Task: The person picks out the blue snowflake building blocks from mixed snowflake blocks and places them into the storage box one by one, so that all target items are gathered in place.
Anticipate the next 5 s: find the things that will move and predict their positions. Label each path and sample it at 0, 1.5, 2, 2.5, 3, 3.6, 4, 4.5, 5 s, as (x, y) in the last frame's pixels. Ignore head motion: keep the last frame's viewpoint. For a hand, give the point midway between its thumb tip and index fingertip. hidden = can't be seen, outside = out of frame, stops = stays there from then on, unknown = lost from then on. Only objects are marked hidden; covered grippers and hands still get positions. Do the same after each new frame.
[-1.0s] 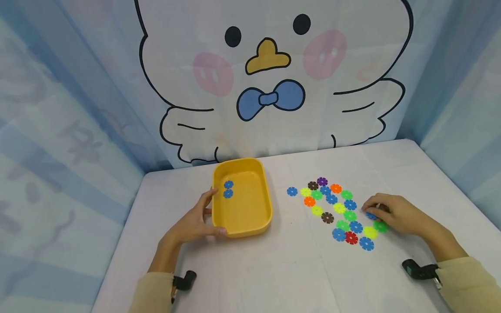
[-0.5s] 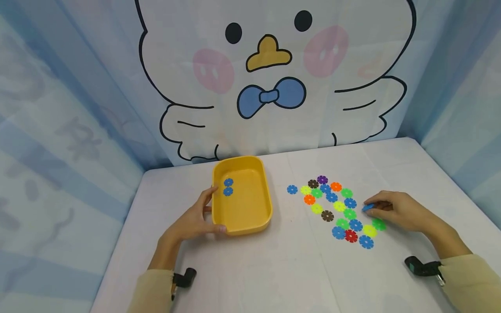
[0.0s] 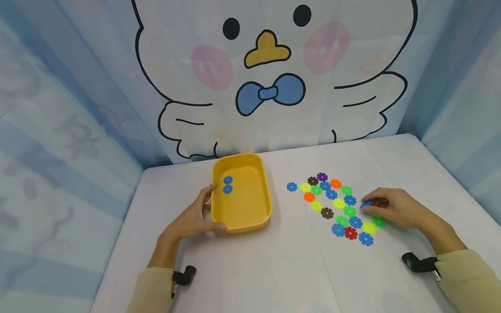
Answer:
blue snowflake block: (366, 204) (329, 185) (301, 175) (281, 172) (266, 167) (247, 172) (238, 171) (231, 172) (226, 175)
right hand: (362, 206) (327, 187) (298, 179) (280, 175) (265, 171) (246, 175) (237, 174) (231, 174) (226, 178)

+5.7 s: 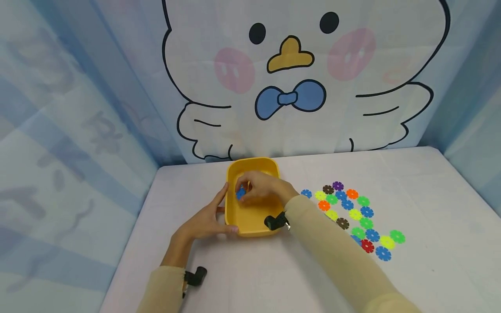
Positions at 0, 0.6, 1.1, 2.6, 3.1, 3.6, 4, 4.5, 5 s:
right hand: (241, 197) (242, 201) (240, 198) (277, 189) (304, 187) (321, 185) (332, 186) (343, 186) (362, 196)

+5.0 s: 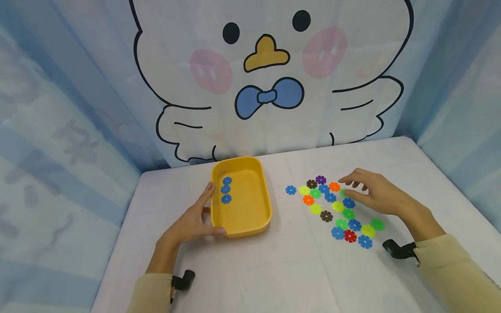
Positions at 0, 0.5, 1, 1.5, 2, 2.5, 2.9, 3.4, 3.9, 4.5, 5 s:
blue snowflake block: (349, 203) (349, 203) (349, 203) (349, 203) (349, 204) (351, 204) (354, 205) (356, 205) (359, 205) (364, 206) (364, 208)
right hand: (342, 189) (358, 192) (355, 199) (353, 203) (349, 207) (349, 207) (351, 207) (353, 206) (355, 206) (353, 208) (357, 211)

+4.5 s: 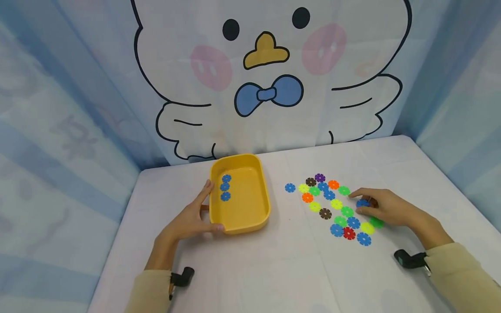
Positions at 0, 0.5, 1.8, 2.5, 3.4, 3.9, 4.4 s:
blue snowflake block: (363, 203) (363, 205) (324, 182) (294, 168) (255, 163) (239, 164) (231, 166)
right hand: (352, 206) (356, 209) (320, 185) (290, 172) (251, 168) (235, 166) (226, 171)

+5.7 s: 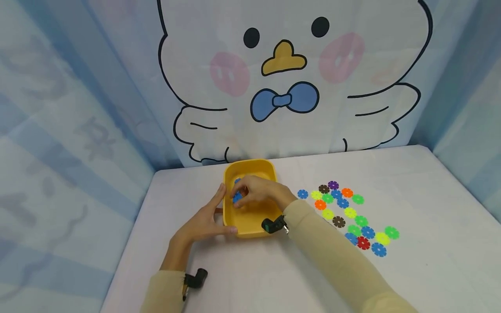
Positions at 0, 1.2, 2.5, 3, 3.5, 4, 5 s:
blue snowflake block: (237, 197) (239, 206) stops
right hand: (234, 202) (236, 212) (244, 202) (260, 197) (281, 190) (301, 192) (338, 207)

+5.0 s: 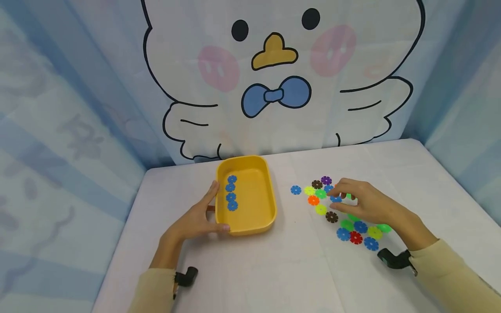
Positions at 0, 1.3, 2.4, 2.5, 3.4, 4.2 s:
right hand: (330, 204) (341, 232) (340, 236) (340, 236) (339, 238) (336, 242)

